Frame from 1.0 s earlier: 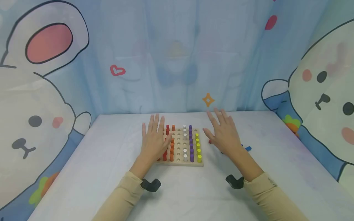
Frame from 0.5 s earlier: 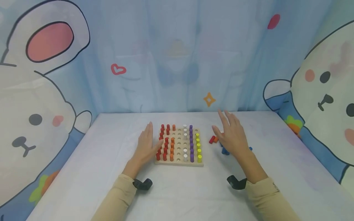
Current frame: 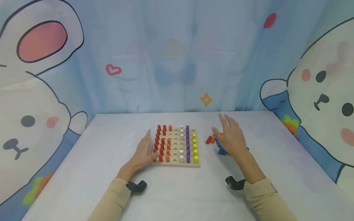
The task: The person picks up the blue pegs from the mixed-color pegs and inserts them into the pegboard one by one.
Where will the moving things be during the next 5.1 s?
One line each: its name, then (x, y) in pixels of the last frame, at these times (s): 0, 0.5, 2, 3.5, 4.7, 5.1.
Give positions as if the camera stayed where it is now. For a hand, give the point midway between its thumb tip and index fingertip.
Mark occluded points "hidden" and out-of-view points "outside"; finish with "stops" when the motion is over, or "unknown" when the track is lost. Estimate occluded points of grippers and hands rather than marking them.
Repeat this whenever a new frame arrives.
left hand: (165, 140) (168, 147) (171, 149) stops
right hand: (225, 121) (233, 123) (228, 147) stops

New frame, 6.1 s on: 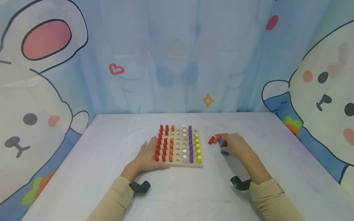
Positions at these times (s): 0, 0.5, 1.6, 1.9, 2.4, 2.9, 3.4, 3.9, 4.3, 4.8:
blue wooden peg: hidden hidden (218, 145) (216, 142) (214, 138) (212, 135) (211, 133) (208, 130) (201, 127) (195, 124)
right hand: (229, 149) (229, 147) (227, 141) (227, 139) (226, 136) (223, 134) (223, 131) (220, 128) (214, 125) (207, 123)

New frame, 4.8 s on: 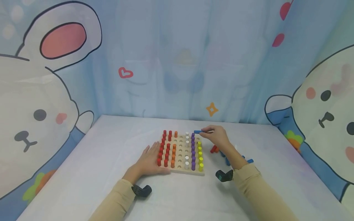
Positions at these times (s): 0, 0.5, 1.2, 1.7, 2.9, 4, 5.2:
blue wooden peg: (198, 131) (189, 128) (182, 133) stops
right hand: (210, 132) (200, 128) (193, 132) (192, 132) (191, 130) (220, 129) (259, 139)

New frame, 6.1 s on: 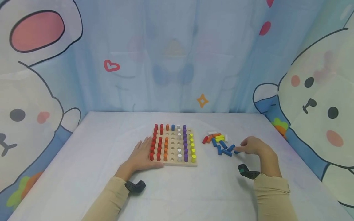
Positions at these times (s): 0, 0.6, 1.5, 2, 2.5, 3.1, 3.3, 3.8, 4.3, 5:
blue wooden peg: (237, 152) (240, 149) (240, 147) (240, 146) (239, 146) (238, 144) (238, 144) (237, 145) stops

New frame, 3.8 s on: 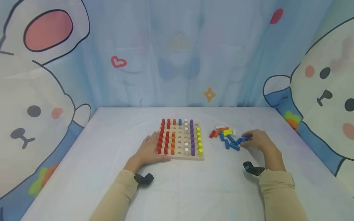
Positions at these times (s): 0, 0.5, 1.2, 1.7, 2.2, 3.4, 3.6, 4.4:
blue wooden peg: (245, 139) (245, 139) (244, 140) (243, 141) (243, 138) (231, 127) (231, 125) (228, 123)
right hand: (249, 140) (250, 140) (253, 137) (253, 137) (252, 135) (244, 123) (243, 123) (241, 121)

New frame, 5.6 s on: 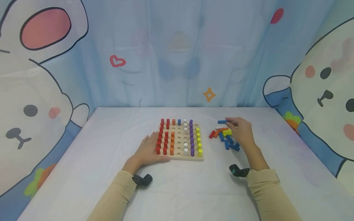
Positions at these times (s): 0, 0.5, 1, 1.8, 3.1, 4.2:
blue wooden peg: (222, 122) (217, 122) (211, 123) (201, 124) (190, 123) (185, 126)
right hand: (234, 120) (230, 121) (222, 123) (213, 124) (202, 123) (196, 125)

